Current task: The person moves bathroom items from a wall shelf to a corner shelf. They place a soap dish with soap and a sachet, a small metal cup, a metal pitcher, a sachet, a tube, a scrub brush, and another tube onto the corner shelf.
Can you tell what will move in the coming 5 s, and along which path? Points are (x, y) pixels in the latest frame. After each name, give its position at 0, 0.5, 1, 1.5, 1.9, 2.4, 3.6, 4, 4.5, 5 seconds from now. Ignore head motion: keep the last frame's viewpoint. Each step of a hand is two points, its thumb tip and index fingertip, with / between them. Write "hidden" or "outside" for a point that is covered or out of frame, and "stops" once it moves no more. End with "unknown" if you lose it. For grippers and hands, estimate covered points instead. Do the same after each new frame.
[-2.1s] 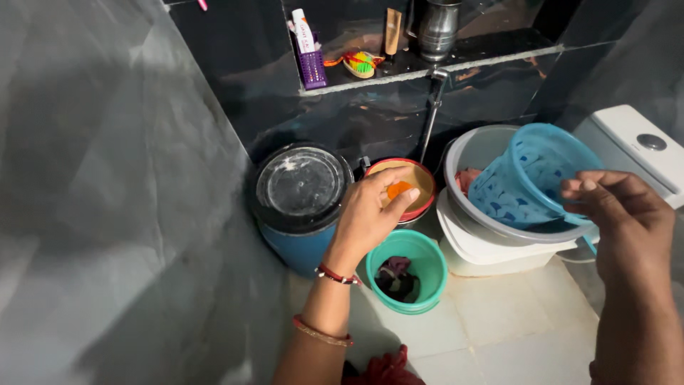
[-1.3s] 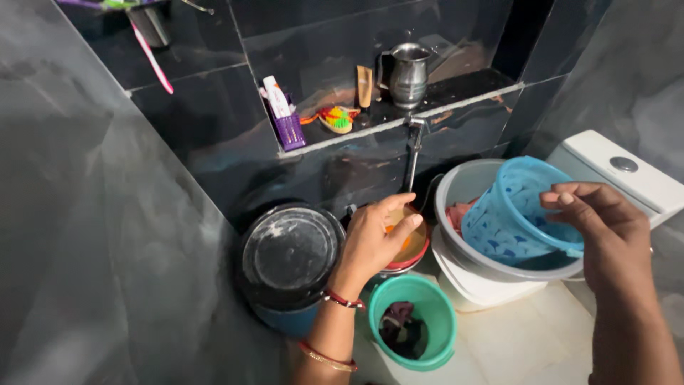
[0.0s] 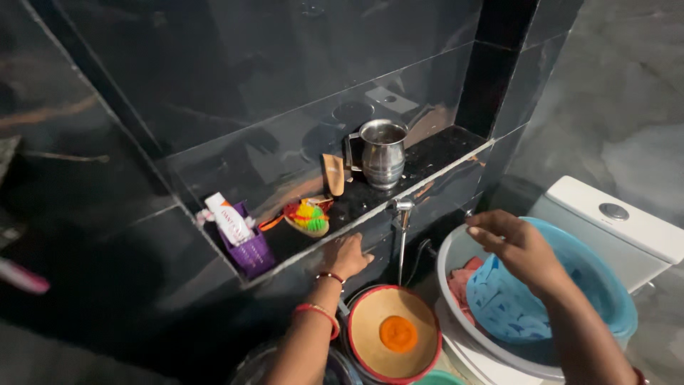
steel pitcher: (383, 154) (383, 154) (377, 150) (399, 148) (482, 155) (662, 359) hidden hidden hidden hidden
left hand: (372, 256)/(361, 236) (350, 228)/(349, 223) (345, 224)/(348, 214) (345, 222)/(349, 213) (341, 231)/(344, 221) (458, 282)/(452, 260) unknown
right hand: (472, 231)/(468, 224) (393, 183)/(398, 166) (376, 160)/(381, 147) (396, 172)/(393, 168) (476, 191)/(467, 186) outside unknown

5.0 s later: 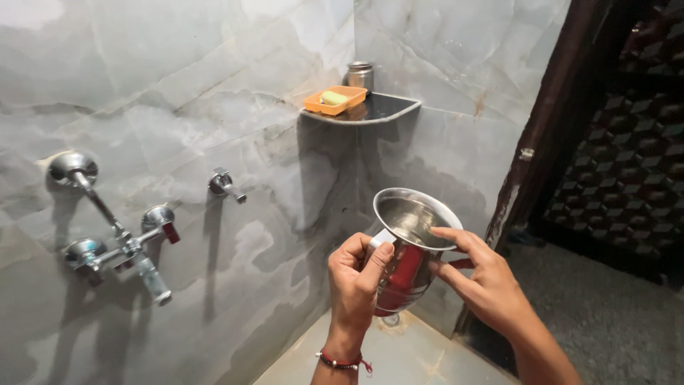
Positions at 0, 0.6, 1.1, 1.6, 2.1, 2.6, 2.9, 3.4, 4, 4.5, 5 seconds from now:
steel pitcher: (409, 250) (415, 162) (405, 84) (393, 80) (381, 83) (376, 77) (375, 79) (370, 79) (370, 79) hidden hidden
left hand: (387, 244)/(384, 258) (396, 134)/(396, 147) (364, 74)/(369, 75) (386, 108)/(378, 83) (384, 111)/(380, 85) (379, 114)/(374, 102) (375, 116)/(370, 108) (374, 115)/(371, 105) (330, 155)/(299, 136) (278, 236)/(205, 266) outside
right hand: (434, 268)/(434, 233) (427, 150)/(430, 126) (411, 66)/(417, 61) (403, 55)/(406, 51) (401, 50)/(398, 45) (388, 56)/(387, 38) (399, 54)/(393, 40) (398, 67)/(402, 47) (338, 108)/(339, 89) (276, 211)/(262, 191) (212, 372)/(177, 351)

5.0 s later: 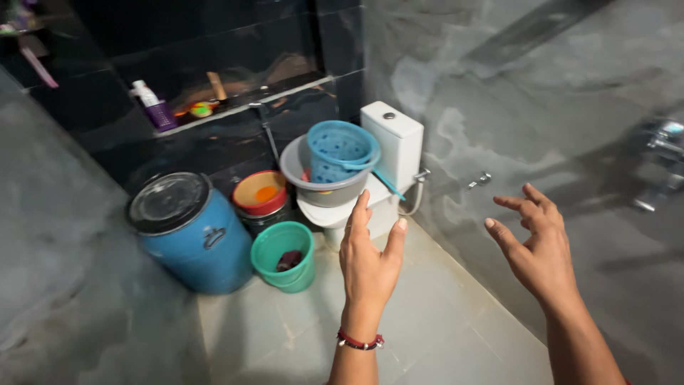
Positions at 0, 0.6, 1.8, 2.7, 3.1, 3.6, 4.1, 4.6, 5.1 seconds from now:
orange-red ribbon: (181, 113) (181, 113) (181, 113) (181, 113) (181, 113) (181, 113) (181, 113) (181, 113) (161, 67)
left hand: (403, 223)/(364, 192) (314, 180)/(290, 162) (170, 129)/(160, 113) (134, 78)/(128, 66) (154, 71)/(149, 62) (173, 62)/(172, 55) (177, 68)/(177, 63) (183, 74)/(180, 63) (181, 58)/(179, 58)
right hand: (489, 224)/(500, 198) (399, 163)/(404, 146) (239, 126)/(247, 117) (198, 93)/(203, 86) (199, 81)/(206, 81) (208, 67)/(216, 65) (202, 53)/(211, 52) (214, 57)/(221, 53) (206, 60)/(213, 56)

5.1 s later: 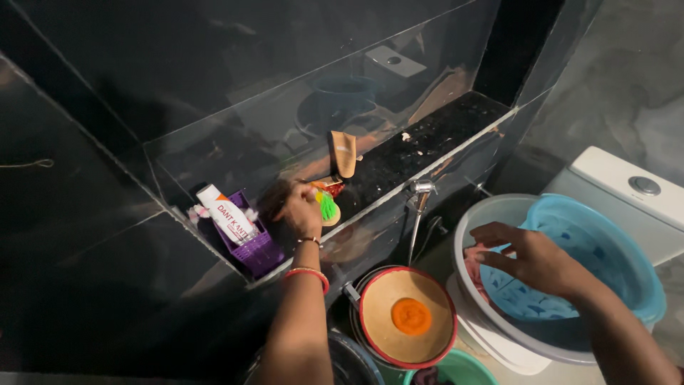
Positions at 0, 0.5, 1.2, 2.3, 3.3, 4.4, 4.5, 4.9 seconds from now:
multicolored scrub brush: (325, 207) (325, 207) (325, 207) (314, 213) (316, 212) (307, 228) stops
orange-red ribbon: (280, 212) (414, 195) (416, 191) (374, 170) stops
white sachet with printed front: hidden hidden hidden (329, 197) (379, 184) (443, 217) (462, 227) (588, 290)
left hand: (314, 189)/(311, 189) (395, 182)/(396, 179) (341, 226)/(318, 196) (343, 222)/(315, 219) (342, 219)/(316, 217) (438, 216)/(434, 209) (462, 222)/(458, 221) (608, 283)/(599, 281)
right hand: (477, 257)/(470, 232) (423, 222)/(453, 162) (421, 178)/(427, 174) (330, 202)/(335, 185) (374, 180)/(372, 182) (446, 224)/(448, 216) (470, 237)/(475, 228) (651, 324)/(648, 315)

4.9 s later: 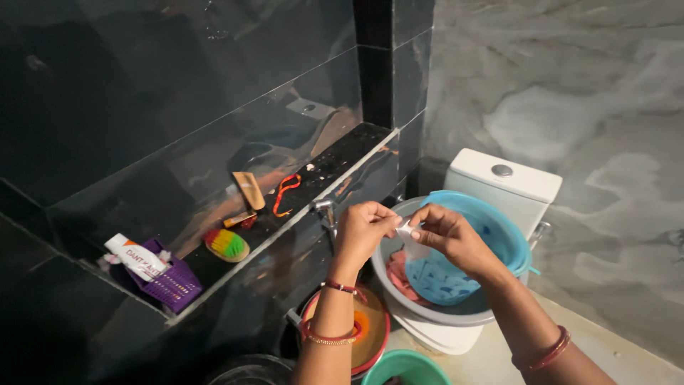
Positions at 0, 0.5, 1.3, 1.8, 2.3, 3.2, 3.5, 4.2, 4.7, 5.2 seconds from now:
white sachet with printed front: (409, 232) outside outside outside outside outside outside outside (381, 329) (408, 297)
left hand: (397, 218)/(395, 219) (454, 241)/(450, 245) (447, 302)/(443, 304) (440, 311)/(436, 312) (403, 325)/(398, 327) (402, 360)/(396, 356) (397, 352)/(392, 346) (397, 356)/(391, 345) (375, 335)/(367, 326) (384, 300)/(382, 303)
right hand: (412, 235)/(411, 230) (472, 247)/(464, 255) (474, 307)/(467, 300) (467, 302)/(461, 298) (436, 319)/(432, 315) outside/(426, 383) outside outside (399, 338)/(393, 334) (442, 318)/(431, 310)

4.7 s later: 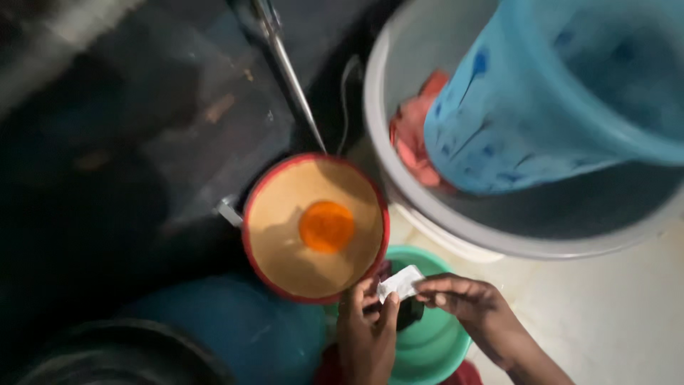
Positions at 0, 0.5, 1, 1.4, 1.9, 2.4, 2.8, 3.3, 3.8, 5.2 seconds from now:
white sachet with printed front: (401, 283) outside hidden hidden hidden hidden hidden hidden hidden hidden
right hand: (439, 300)/(422, 289) outside unknown

